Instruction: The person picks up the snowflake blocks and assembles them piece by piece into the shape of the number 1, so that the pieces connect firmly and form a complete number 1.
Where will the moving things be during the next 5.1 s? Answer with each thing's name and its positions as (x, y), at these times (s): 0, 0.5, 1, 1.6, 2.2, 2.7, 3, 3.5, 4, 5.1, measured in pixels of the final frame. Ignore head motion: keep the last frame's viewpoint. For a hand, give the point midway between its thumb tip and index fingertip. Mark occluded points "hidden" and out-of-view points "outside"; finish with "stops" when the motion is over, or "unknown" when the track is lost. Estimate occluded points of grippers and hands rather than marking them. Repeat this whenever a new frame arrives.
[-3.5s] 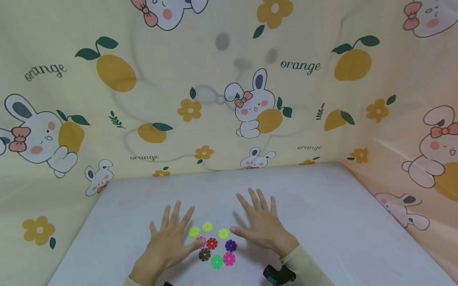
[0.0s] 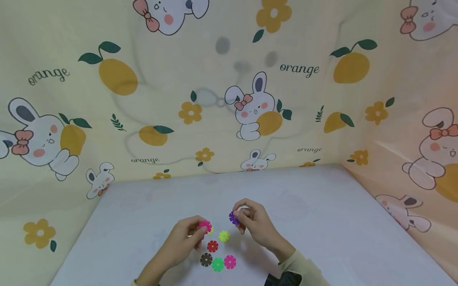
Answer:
purple snowflake block: (234, 217) (230, 218) (225, 223) (222, 229) (222, 225) (221, 227) (220, 228) (221, 228) (219, 223) (206, 223)
right hand: (236, 213) (234, 214) (229, 220) (225, 225) (224, 224) (223, 225) (222, 225) (222, 224) (225, 220) (227, 228)

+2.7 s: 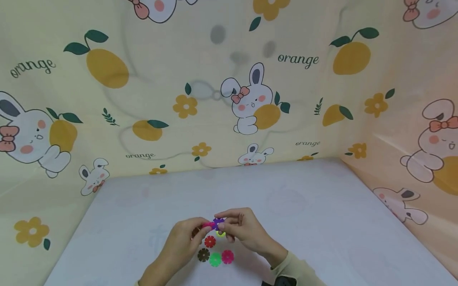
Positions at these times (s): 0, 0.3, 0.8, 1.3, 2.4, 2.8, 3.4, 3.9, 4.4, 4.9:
pink snowflake block: (209, 225) (209, 225) (209, 224) (206, 220) (193, 223) (194, 226) stops
purple snowflake block: (218, 224) (217, 224) (218, 224) (215, 220) (203, 220) (205, 225) stops
yellow snowflake block: (221, 232) (221, 232) (221, 232) (221, 232) (221, 232) (221, 232) (223, 235) (221, 222) stops
right hand: (220, 222) (219, 222) (219, 220) (221, 217) (224, 224) (225, 231) (227, 234) (226, 220) (224, 218) (222, 217)

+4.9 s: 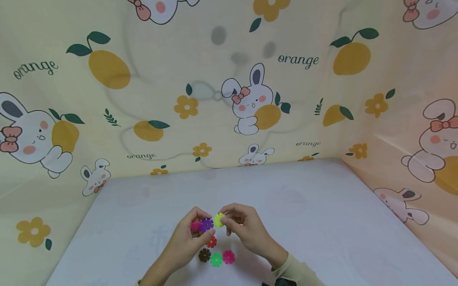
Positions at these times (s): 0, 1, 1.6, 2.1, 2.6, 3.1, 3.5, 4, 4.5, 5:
pink snowflake block: (196, 227) (197, 228) (198, 228) (200, 230) (204, 239) (201, 234) (198, 233) (190, 229) stops
purple snowflake block: (207, 225) (207, 226) (208, 226) (209, 228) (210, 231) (207, 230) (204, 229) (197, 224) (194, 223) (191, 224)
yellow snowflake block: (220, 220) (216, 222) (218, 219) (218, 221) (216, 226) (215, 226) (213, 225) (206, 220) (204, 219) (201, 219)
left hand: (218, 224) (219, 224) (221, 223) (224, 222) (226, 225) (224, 226) (223, 225) (215, 220) (213, 218) (209, 218)
right hand: (223, 216) (221, 219) (221, 219) (223, 217) (224, 220) (222, 220) (220, 220) (226, 213) (231, 241) (230, 255)

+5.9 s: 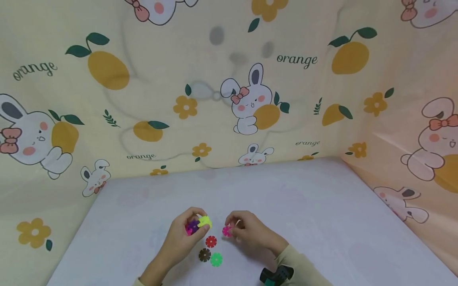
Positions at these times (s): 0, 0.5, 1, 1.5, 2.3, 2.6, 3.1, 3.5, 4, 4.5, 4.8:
purple snowflake block: (195, 226) (195, 228) (196, 229) (197, 230) (200, 231) (200, 232) (200, 232) (200, 232) stops
yellow snowflake block: (204, 222) (205, 223) (206, 224) (207, 225) (210, 227) (210, 228) (210, 228) (210, 228) (204, 228) stops
pink snowflake block: (228, 231) (229, 215) (225, 216) (220, 220) (219, 222) (219, 223) (218, 222) (217, 223) (215, 223) (213, 226) (212, 226)
left hand: (212, 220) (214, 222) (216, 223) (217, 224) (219, 228) (220, 228) (221, 226) (223, 226) (221, 220) (221, 226) (221, 225)
right hand: (232, 230) (233, 213) (229, 213) (225, 217) (223, 220) (222, 222) (221, 217) (223, 213) (221, 217) (220, 220) (220, 221)

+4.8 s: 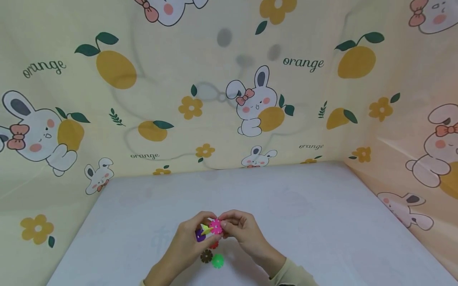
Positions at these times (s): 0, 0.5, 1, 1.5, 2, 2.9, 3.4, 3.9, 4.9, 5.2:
pink snowflake block: (216, 227) (214, 225) (209, 221) (210, 222) (210, 222) (213, 225) stops
green snowflake block: (218, 261) (218, 261) (218, 261) (218, 261) (220, 261) (229, 220) (227, 218) (226, 220) (224, 222) (224, 223)
left hand: (224, 227) (222, 225) (217, 222) (217, 222) (217, 222) (221, 225) stops
right hand: (223, 222) (225, 217) (221, 231) (219, 260) (222, 260) (233, 216) (232, 216) (230, 217) (228, 222) (227, 222)

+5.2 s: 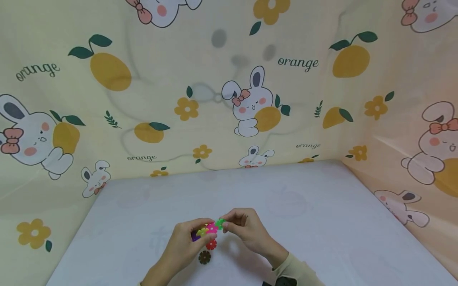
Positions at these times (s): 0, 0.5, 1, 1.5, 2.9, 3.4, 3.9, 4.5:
yellow snowflake block: (202, 232) (202, 233) (201, 234) (198, 231) (194, 230) stops
green snowflake block: (220, 224) (220, 224) (217, 224) (215, 220) (209, 216) stops
brown snowflake block: (205, 257) (205, 257) (205, 257) (205, 257) (205, 257) (207, 262) (209, 252) (224, 219)
left hand: (221, 228) (222, 227) (220, 229) (217, 223) (214, 220) (214, 216) stops
right hand: (225, 223) (223, 222) (223, 220) (226, 214) (209, 257) (211, 263) (212, 254) (226, 217)

